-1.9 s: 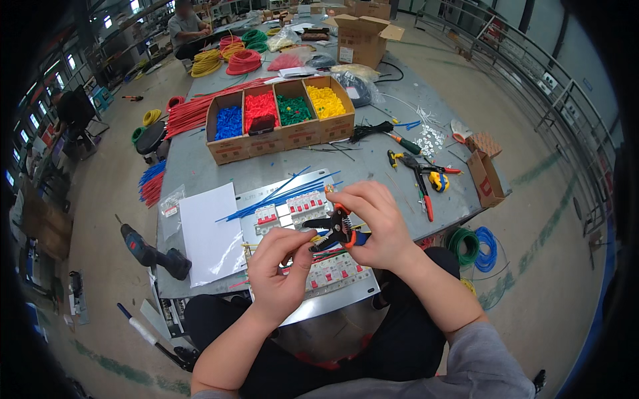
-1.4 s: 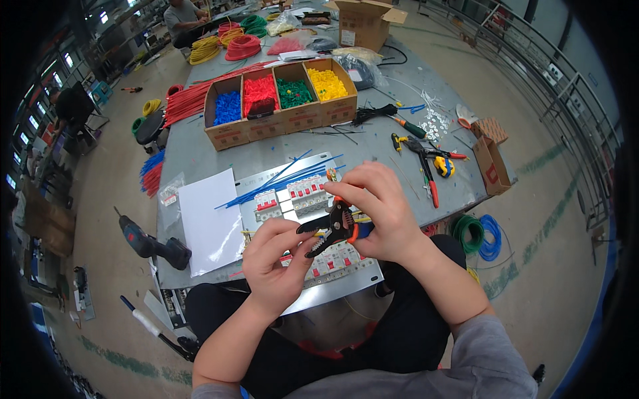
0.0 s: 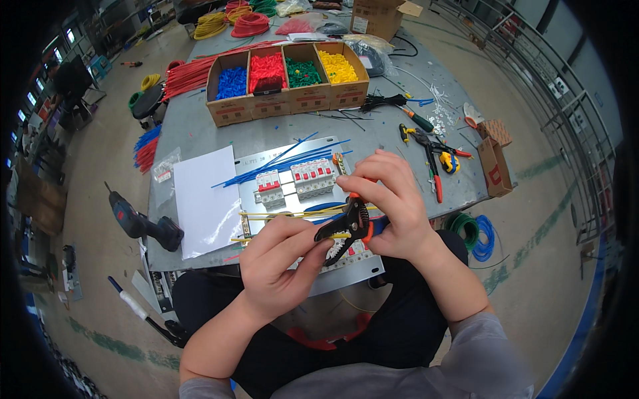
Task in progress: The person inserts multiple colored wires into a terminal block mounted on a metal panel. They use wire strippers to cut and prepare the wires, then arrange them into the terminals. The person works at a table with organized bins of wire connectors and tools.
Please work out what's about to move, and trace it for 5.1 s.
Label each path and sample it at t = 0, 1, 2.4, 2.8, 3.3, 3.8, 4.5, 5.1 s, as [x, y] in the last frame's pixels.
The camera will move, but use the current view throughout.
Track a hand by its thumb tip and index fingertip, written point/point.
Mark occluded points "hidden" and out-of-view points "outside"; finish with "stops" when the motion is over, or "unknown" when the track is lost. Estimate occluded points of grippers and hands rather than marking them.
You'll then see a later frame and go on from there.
wire stripper with orange and blue handles: [357, 220] [372, 220] [441, 155] [437, 155] [435, 156] [427, 161] [425, 162] [438, 171]
short yellow wire: [290, 238] [303, 238] [246, 210] [267, 215] [295, 211] [296, 211] hidden hidden
short yellow wire: hidden hidden hidden hidden hidden hidden [317, 206] [327, 179]
left hand: [324, 243]/[323, 230] [336, 241]/[337, 228] [286, 185]/[286, 175] [315, 210]/[318, 204] [317, 204]/[320, 200] [315, 203]/[318, 199] [325, 209]/[322, 208] [330, 193]/[328, 189]
right hand: [359, 219]/[342, 181] [370, 218]/[357, 185] [434, 147]/[426, 144] [432, 149]/[414, 147] [428, 155]/[412, 149] [413, 171]/[407, 162] [407, 173]/[403, 162] [424, 186]/[413, 166]

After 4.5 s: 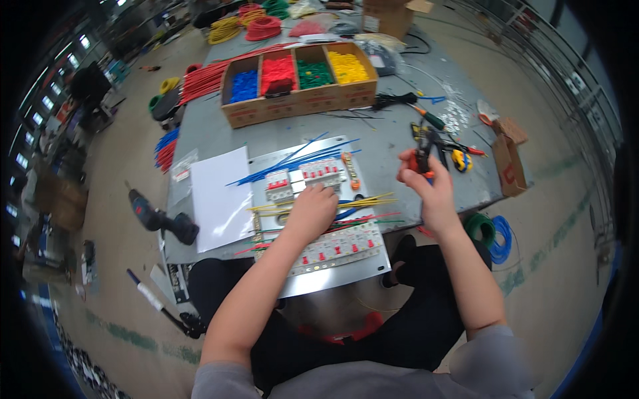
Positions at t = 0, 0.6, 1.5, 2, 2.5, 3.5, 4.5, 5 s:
wire stripper with orange and blue handles: [423, 160] [435, 168] [341, 253] [365, 226] [358, 235] [354, 237] [356, 229] [352, 191]
short yellow wire: [324, 204] [328, 178] [307, 207] [314, 239] [276, 258] [275, 254] [277, 250] [269, 204]
left hand: [332, 207]/[329, 206] [332, 191]/[330, 187] [298, 197]/[319, 200] [317, 243]/[324, 229] [308, 266]/[313, 247] [314, 264]/[322, 241] [311, 254]/[317, 234] [318, 186]/[320, 176]
right hand: [405, 171]/[402, 160] [420, 183]/[411, 163] [343, 270]/[319, 249] [370, 233]/[354, 198] [365, 237]/[347, 198] [353, 234]/[335, 197] [353, 224]/[353, 204] [330, 201]/[343, 188]

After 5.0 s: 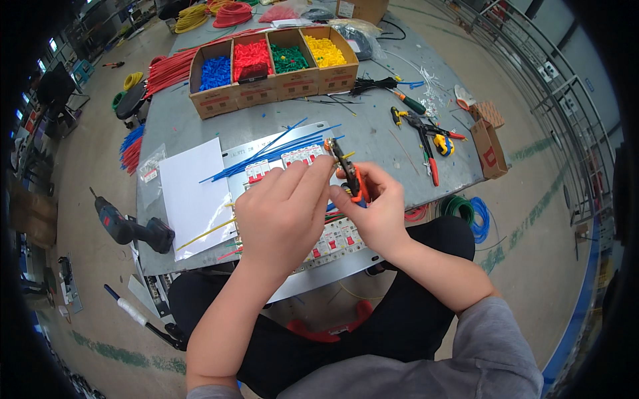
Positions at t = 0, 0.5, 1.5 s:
wire stripper with orange and blue handles: [352, 180] [444, 138] [431, 136]
short yellow wire: [265, 201] [201, 206] [268, 201]
left hand: [320, 176]/[324, 164] [243, 154]/[245, 141] [319, 200]/[320, 197]
right hand: [330, 192]/[342, 177] [443, 114]/[438, 119] [421, 137]/[410, 129]

